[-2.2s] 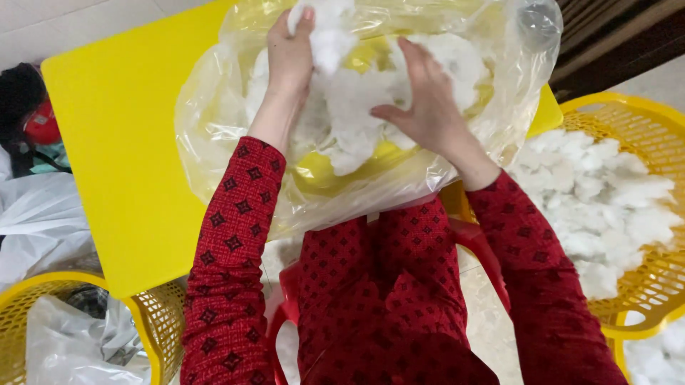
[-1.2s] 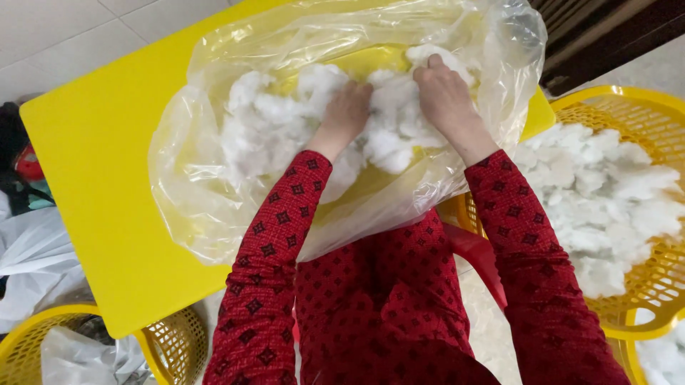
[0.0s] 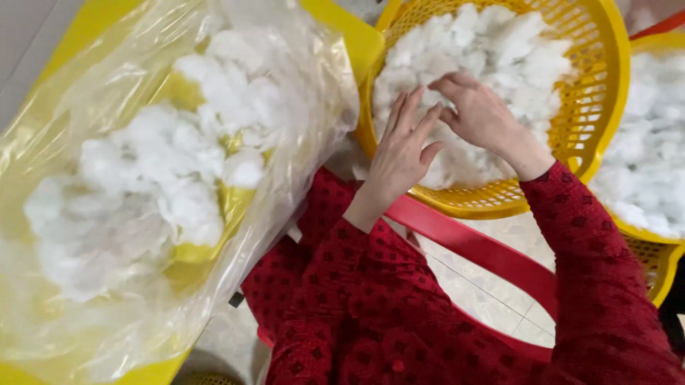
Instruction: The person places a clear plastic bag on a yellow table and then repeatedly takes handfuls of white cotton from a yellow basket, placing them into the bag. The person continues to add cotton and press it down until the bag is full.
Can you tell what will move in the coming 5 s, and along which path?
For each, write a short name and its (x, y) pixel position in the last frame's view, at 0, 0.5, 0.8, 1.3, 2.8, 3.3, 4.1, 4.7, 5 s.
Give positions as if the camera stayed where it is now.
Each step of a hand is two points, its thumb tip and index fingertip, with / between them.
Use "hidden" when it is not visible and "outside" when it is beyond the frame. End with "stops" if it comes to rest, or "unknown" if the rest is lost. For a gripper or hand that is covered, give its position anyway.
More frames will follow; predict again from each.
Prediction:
handful of white cotton: hidden (409, 132) (440, 102) (350, 120) hidden hidden hidden hidden hidden
handful of white cotton: hidden hidden hidden hidden hidden hidden (444, 84) (133, 128) (135, 139)
left hand: (443, 142)/(443, 102) (430, 150)/(426, 125) (428, 130)/(414, 108) (320, 146)/(320, 119) (172, 167)/(101, 129) (377, 148)/(379, 132) (432, 131)/(411, 100) (27, 174)/outside (141, 165)/(66, 127)
right hand: (436, 113)/(432, 87) (413, 137)/(415, 116) (464, 105)/(464, 91) (382, 138)/(385, 122) (207, 159)/(140, 111) (400, 167)/(393, 128) (450, 93)/(440, 75) (208, 103)/(197, 95) (173, 125)/(111, 87)

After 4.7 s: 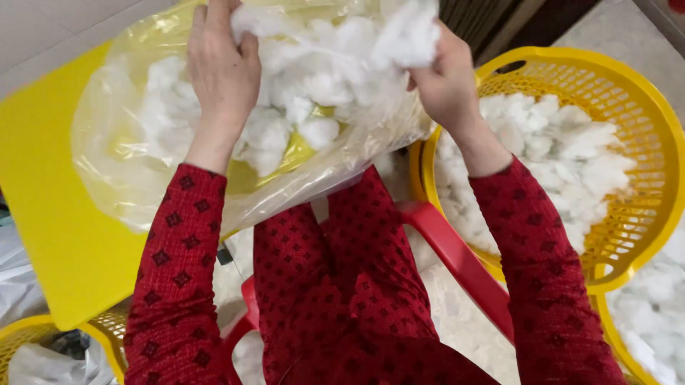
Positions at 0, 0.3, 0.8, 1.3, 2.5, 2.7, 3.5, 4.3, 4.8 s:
handful of white cotton: (342, 45) (303, 60) hidden hidden hidden hidden hidden hidden hidden
handful of white cotton: hidden hidden hidden hidden (548, 180) (543, 159) (268, 64) hidden hidden
left hand: (244, 37)/(236, 6) (289, 84)/(255, 24) (314, 113)/(290, 54) (349, 64)/outside (519, 192)/(528, 153) (507, 161)/(514, 145) (171, 86)/(169, 70) (278, 130)/(254, 73) (338, 89)/(336, 44)
right hand: (406, 57)/(403, 47) (341, 65)/(324, 9) (315, 104)/(314, 60) (507, 90)/(511, 70) (558, 177)/(552, 167) (562, 162)/(567, 135) (328, 71)/(333, 54) (295, 95)/(293, 46) (517, 123)/(522, 106)

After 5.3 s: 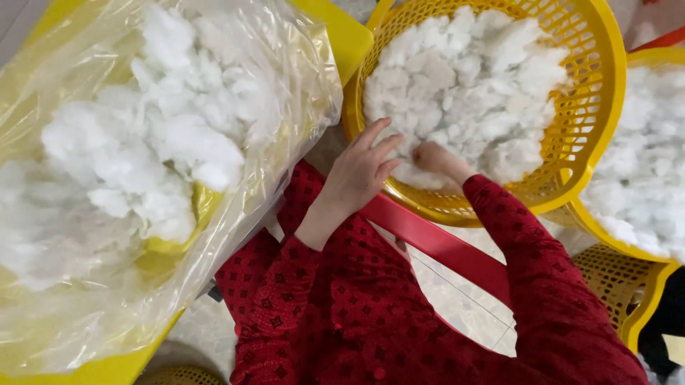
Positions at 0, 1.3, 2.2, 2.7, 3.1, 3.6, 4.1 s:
handful of white cotton: (415, 167) (317, 102) hidden hidden hidden hidden hidden
handful of white cotton: hidden hidden hidden hidden (423, 113) (318, 51) (28, 192)
left hand: (396, 165)/(398, 139) (253, 135)/(264, 121) (158, 214)/(118, 153) (270, 136)/(248, 96) (426, 129)/(404, 91) (335, 88)/(342, 65) (66, 240)/outside
right hand: (413, 159)/(415, 160) (372, 75)/(376, 66) (229, 161)/(160, 84) (387, 150)/(392, 119) (435, 110)/(435, 98) (339, 96)/(334, 68) (133, 183)/(102, 112)

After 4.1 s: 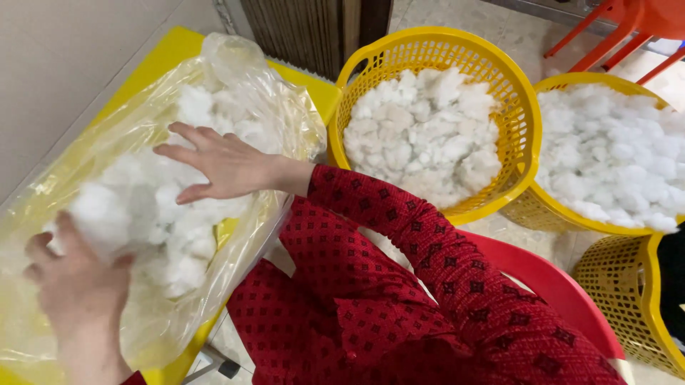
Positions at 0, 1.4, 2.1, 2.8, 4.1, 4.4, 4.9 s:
handful of white cotton: hidden (370, 134) (418, 78) (237, 119) (162, 227) hidden hidden
left hand: (125, 258)/(72, 223) (235, 208)/(225, 196) (304, 176)/(286, 161) (210, 158)/(201, 139) (200, 250)/(154, 213) (180, 265)/(127, 216) (173, 243)/(130, 213)
right hand: (185, 201)/(164, 150) (362, 157)/(360, 127) (437, 54)/(423, 42) (259, 84)/(237, 68) (179, 245)/(153, 211) (216, 154)/(173, 118) (370, 145)/(373, 112)

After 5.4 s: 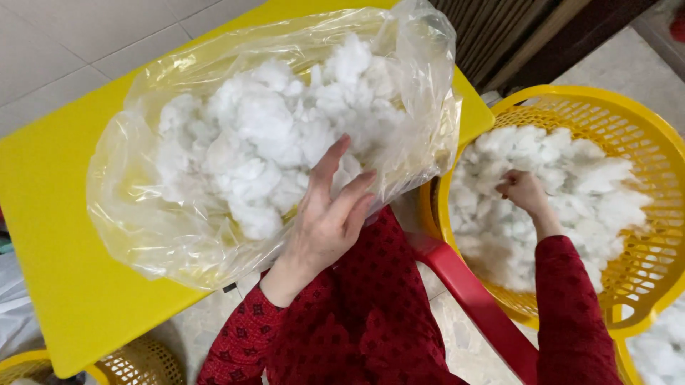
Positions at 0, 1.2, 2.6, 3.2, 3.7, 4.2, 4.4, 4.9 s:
handful of white cotton: (497, 180) (469, 129) (272, 96) hidden hidden hidden hidden hidden
left hand: (372, 197)/(371, 172) (441, 207)/(401, 131) (262, 122)/(248, 78) (304, 125)/(284, 72) (247, 126)/(247, 110) (305, 109)/(273, 55) (308, 132)/(296, 79) (476, 187)/(494, 149)
right hand: (491, 185)/(496, 177) (478, 127)/(473, 110) (494, 26)/outside (423, 37)/(434, 14) (330, 133)/(323, 91) (439, 124)/(425, 98) (506, 161)/(499, 154) (480, 221)/(479, 212)

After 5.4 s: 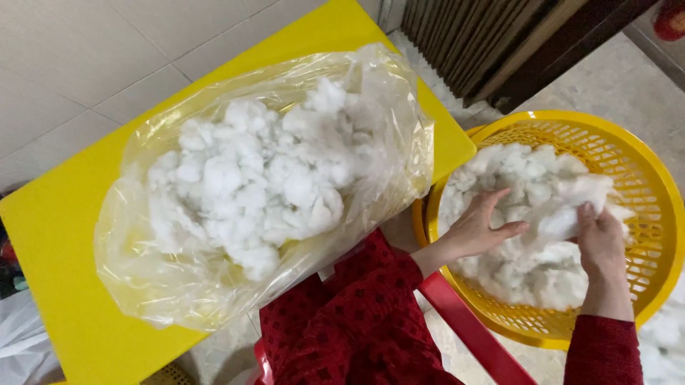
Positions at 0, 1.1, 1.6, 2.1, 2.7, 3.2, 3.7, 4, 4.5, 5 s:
handful of white cotton: (567, 211) (269, 183) hidden hidden hidden hidden hidden hidden hidden hidden
handful of white cotton: hidden hidden hidden (487, 170) (531, 181) (422, 205) (287, 204) (271, 198) (271, 198) hidden
left hand: (527, 230)/(508, 186) (280, 217)/(252, 160) (259, 202)/(234, 148) (354, 238)/(353, 218) (357, 236)/(355, 218) (420, 223)/(401, 181) (218, 232)/(221, 230) (267, 236)/(218, 180) (276, 229)/(250, 168) (382, 238)/(380, 212)
right hand: (584, 204)/(572, 207) (291, 211)/(271, 162) (336, 191)/(307, 145) (475, 176)/(493, 156) (541, 184)/(543, 174) (445, 208)/(434, 184) (317, 177)/(318, 173) (283, 203)/(277, 164) (284, 213)/(260, 169) (501, 198)/(505, 186)

